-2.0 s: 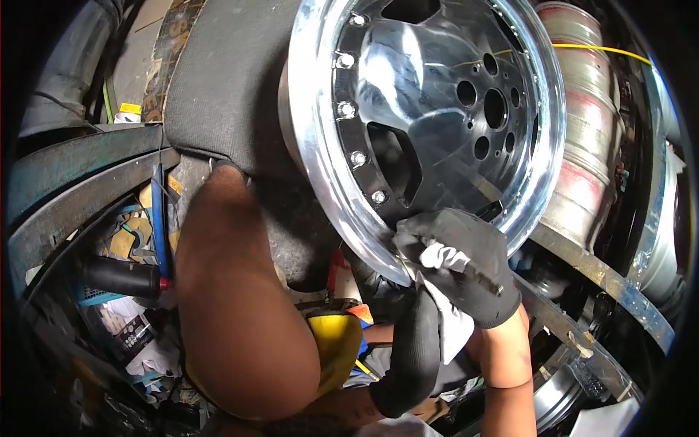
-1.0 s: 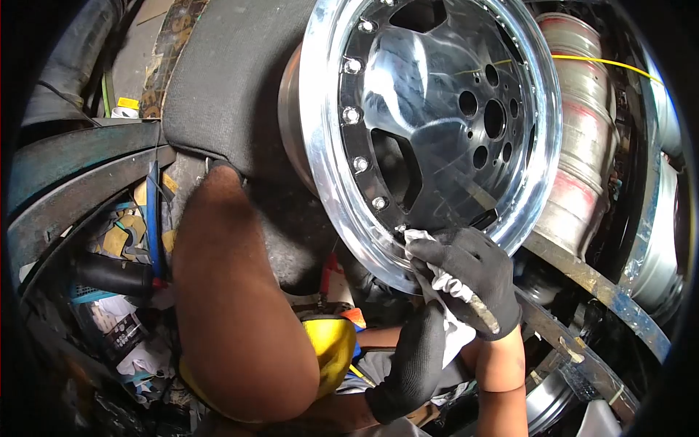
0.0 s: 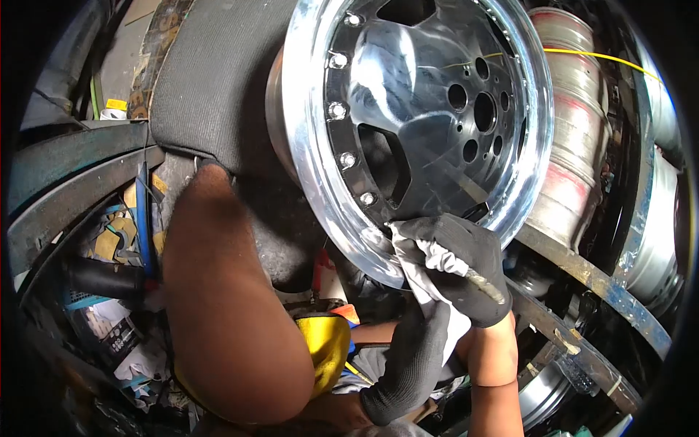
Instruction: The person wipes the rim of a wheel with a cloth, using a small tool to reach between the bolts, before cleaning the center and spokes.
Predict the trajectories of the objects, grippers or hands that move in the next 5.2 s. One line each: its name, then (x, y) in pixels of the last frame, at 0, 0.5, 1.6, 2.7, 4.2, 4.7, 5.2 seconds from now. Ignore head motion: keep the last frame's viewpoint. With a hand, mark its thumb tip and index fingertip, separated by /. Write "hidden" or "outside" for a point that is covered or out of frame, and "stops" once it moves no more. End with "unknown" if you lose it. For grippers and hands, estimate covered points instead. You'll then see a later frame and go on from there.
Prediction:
white cloth: (428, 284) (427, 277) (420, 286) (421, 276) (436, 276) (429, 275) (442, 300)
small flat metal tool: (472, 276) (475, 264) (455, 300) (476, 256) (484, 237) (478, 238) (512, 287)
left hand: (285, 170)/(346, 168) (296, 159)/(359, 169) (294, 171)/(321, 162) (292, 185)/(320, 171) (314, 192)/(344, 177) (329, 208)/(360, 189) (449, 308)/(459, 287)
right hand: (409, 255)/(409, 235) (409, 247)/(411, 229) (405, 259)/(406, 232) (407, 246)/(414, 225) (410, 240)/(412, 226) (403, 244)/(400, 230) (417, 256)/(417, 248)

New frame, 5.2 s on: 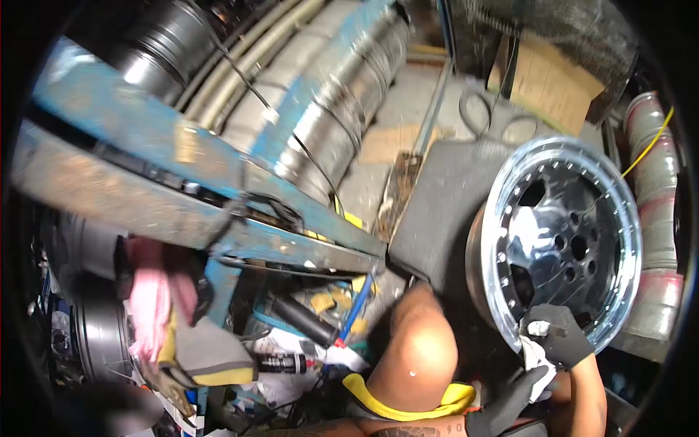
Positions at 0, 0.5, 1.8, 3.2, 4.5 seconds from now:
white cloth: (536, 361) (538, 361) (544, 342) (479, 307) (565, 375)
small flat metal tool: (567, 335) (575, 355) (613, 330) hidden (622, 377)
left hand: (535, 355)/(547, 352) (536, 383)/(535, 379) (522, 296)/(541, 290) (471, 319)/(463, 291) (590, 339)/(593, 306)
right hand: (528, 335)/(528, 329) (542, 358)/(548, 345) (647, 342)/(631, 298) (526, 284)/(520, 259) (601, 357)/(603, 321)

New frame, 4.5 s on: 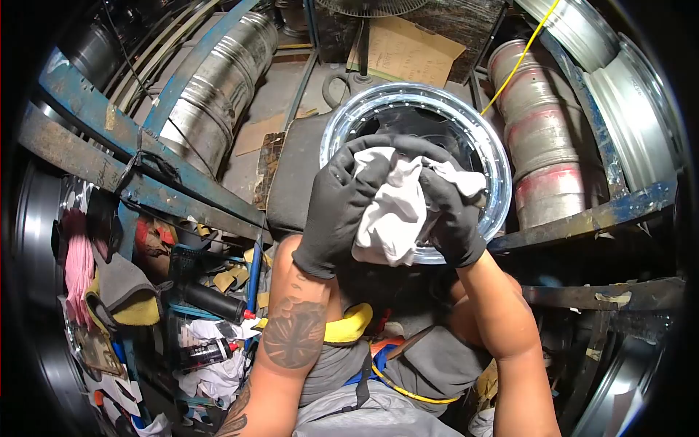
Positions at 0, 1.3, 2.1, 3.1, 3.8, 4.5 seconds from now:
white cloth: (393, 205) (432, 231) (413, 247) (395, 263) (399, 236) (400, 222)
small flat metal tool: (470, 194) (496, 189) (483, 204) hidden (467, 210) (447, 211)
left hand: (384, 158)/(388, 146) (386, 195)/(395, 198) (377, 210)/(376, 220) (377, 235)/(382, 241) (381, 212)/(385, 207) (363, 214)/(360, 207)
right hand: (420, 178)/(402, 151) (446, 187)/(427, 184) (422, 235)/(408, 216) (401, 249)/(398, 219) (406, 230)/(407, 213) (404, 232)/(400, 219)

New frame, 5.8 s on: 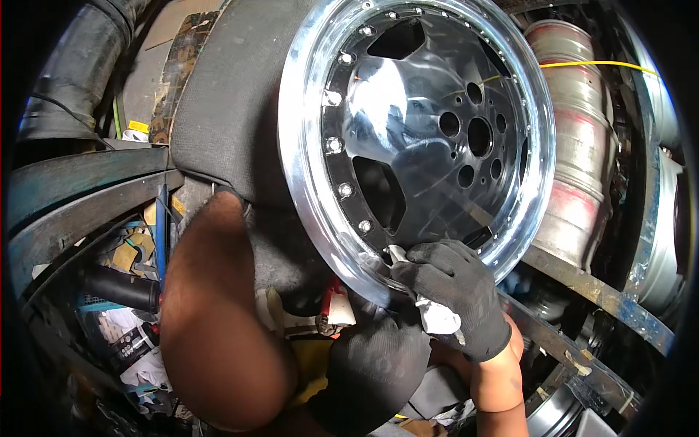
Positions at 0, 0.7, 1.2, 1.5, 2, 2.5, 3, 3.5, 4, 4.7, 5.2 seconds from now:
chrome wheel with black center: (418, 144) (418, 144) (437, 132) (437, 132) (422, 150) stops
white cloth: (435, 308) (534, 256) (520, 307) (505, 261) (555, 279) (509, 363) (488, 331) (452, 325) (445, 327) (437, 326) (443, 332)
small flat metal tool: (455, 332) hidden hidden hidden hidden hidden hidden (483, 315) (485, 307) (487, 294) (467, 336)
left hand: (393, 313)/(381, 296) (359, 353)/(350, 337) (361, 251)/(335, 229) (380, 258)/(366, 240) (490, 368)/(479, 359) (548, 338)/(510, 298) (532, 322)/(500, 237) (448, 331)/(457, 319) (443, 348)/(449, 329) (431, 345)/(435, 323) (412, 328)/(435, 330)
right hand: (412, 303)/(403, 273) (578, 263)/(582, 247) (546, 289)/(543, 275) (541, 235)/(538, 221) (548, 284)/(549, 270) (502, 335)/(507, 309) (455, 291)/(457, 274) (446, 303)/(435, 274) (443, 292)/(439, 270) (440, 287)/(439, 266) (434, 312)/(417, 284)

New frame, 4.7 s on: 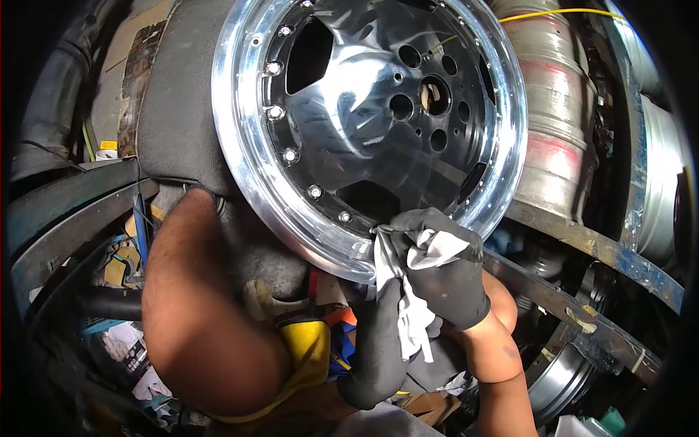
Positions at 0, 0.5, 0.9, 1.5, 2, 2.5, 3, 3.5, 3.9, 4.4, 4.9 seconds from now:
white cloth: (411, 293) (421, 299) (415, 293) (422, 284) (428, 279) (423, 279) (417, 290) (439, 293) (432, 286) (420, 283) (420, 283)
small flat metal tool: (459, 252) (441, 300) (434, 304) (438, 278) (447, 275) (447, 271) (433, 274) (485, 271) (470, 279) (463, 280) (458, 284)
left hand: (410, 314)/(412, 290) (393, 298)/(418, 298) (400, 279)/(435, 284) (409, 292)/(439, 289) (414, 295)/(441, 294) (412, 288)/(445, 288) (403, 295)/(437, 295) (436, 325)/(442, 307) (435, 308)/(442, 289) (310, 251)/(336, 232) (375, 287)/(405, 282)
right hand: (405, 250)/(399, 227) (400, 277)/(378, 249) (390, 274)/(376, 247) (380, 255)/(387, 236) (389, 251)/(381, 233) (390, 241)/(394, 236) (372, 258)/(379, 241) (419, 271)/(411, 238) (413, 267)/(401, 237) (402, 272)/(392, 230) (395, 264)/(388, 231)

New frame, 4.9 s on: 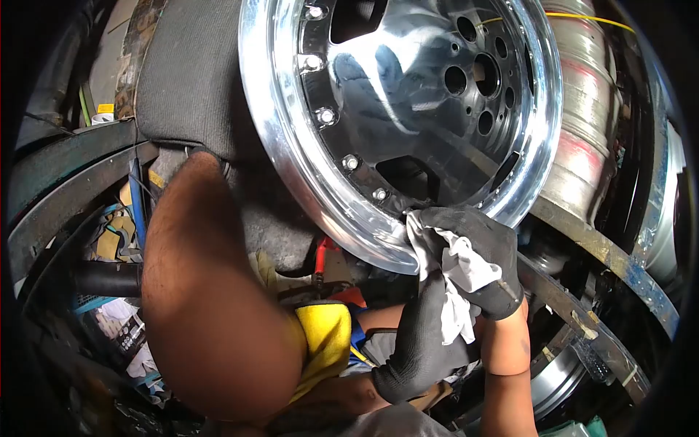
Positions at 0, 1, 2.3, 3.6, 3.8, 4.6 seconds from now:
small flat metal tool: (498, 282) (492, 258) (492, 259) (502, 249) (487, 263) (486, 261)
left hand: (402, 275)/(434, 271) (428, 274)/(457, 278) (419, 271)/(447, 271) (431, 271)/(448, 261) (420, 264)/(442, 229) (478, 351)/(474, 239)

